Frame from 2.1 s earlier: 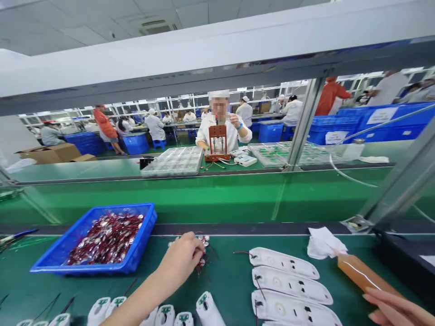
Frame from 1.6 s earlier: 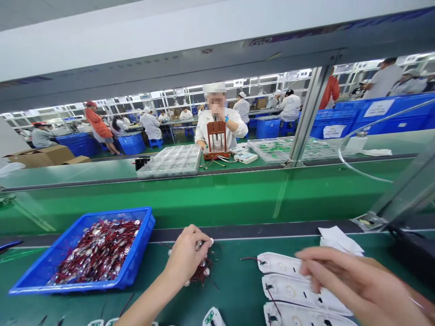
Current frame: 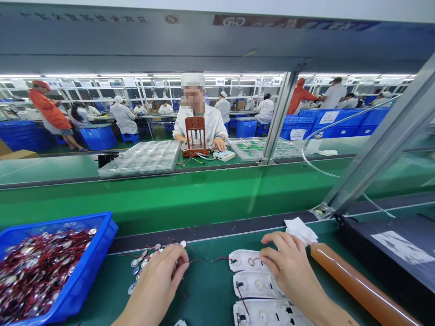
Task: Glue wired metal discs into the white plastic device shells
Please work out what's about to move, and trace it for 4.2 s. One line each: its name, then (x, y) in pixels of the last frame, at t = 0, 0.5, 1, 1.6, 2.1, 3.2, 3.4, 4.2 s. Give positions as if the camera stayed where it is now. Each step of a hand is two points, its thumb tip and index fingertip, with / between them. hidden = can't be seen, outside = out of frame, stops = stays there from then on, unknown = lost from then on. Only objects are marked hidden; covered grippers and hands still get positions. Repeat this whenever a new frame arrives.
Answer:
wired metal disc: (179, 263) (230, 300) (244, 293) (260, 284) stops
wired metal disc: hidden hidden hidden hidden (170, 251) (243, 322) (269, 295) (263, 316)
left hand: (184, 259)/(184, 267) (225, 298)/(226, 296) (191, 253)/(194, 252) (181, 243)/(182, 246) (186, 234)/(191, 234) (226, 317)/(231, 325) (198, 261)/(197, 258) (177, 233)/(179, 233)
right hand: (268, 247)/(261, 256) (252, 292)/(243, 263) unknown

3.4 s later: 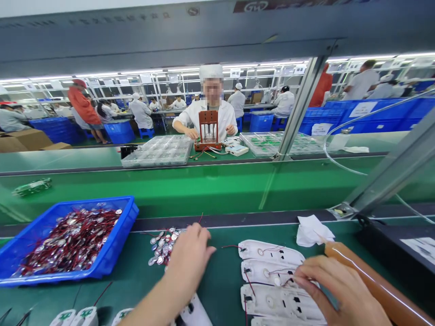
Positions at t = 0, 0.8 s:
wired metal disc: (277, 282) (269, 301)
left hand: (209, 246)/(208, 243) (190, 219)/(191, 219)
right hand: (300, 278)/(297, 277) (294, 287)/(286, 297)

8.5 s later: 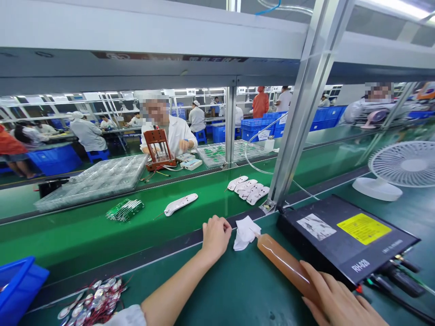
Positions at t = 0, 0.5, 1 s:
left hand: (229, 229)/(227, 229) (228, 226)/(226, 227) (196, 232)/(196, 228)

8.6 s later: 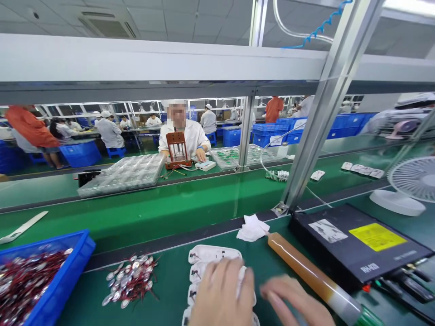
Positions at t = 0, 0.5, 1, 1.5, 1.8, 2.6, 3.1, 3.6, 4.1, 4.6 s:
amber glue cartridge with green cap: (319, 280) (326, 273) (315, 216) (313, 230) (310, 229) (360, 229) (264, 226) (252, 227) stops
right hand: (230, 243)/(230, 237) (294, 260)/(291, 253) (277, 221)/(284, 212) (275, 228)/(281, 229) (274, 229)/(278, 233) (337, 219)/(343, 220) (230, 240)/(239, 243) (223, 237)/(234, 242) (222, 238)/(234, 244) (223, 238)/(234, 252)

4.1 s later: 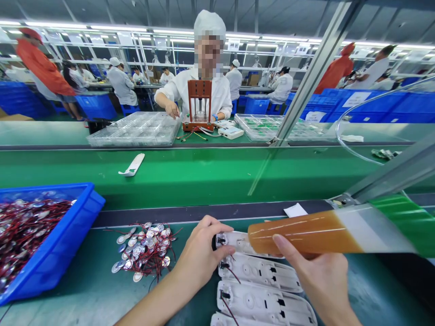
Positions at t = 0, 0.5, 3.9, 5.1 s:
amber glue cartridge with green cap: (340, 232) (340, 229) hidden (382, 286)
left hand: (231, 248)/(233, 230) (230, 247)/(233, 231) (237, 277)/(241, 255) (236, 274)/(241, 253)
right hand: (275, 233)/(282, 238) (276, 233)/(285, 250) unknown

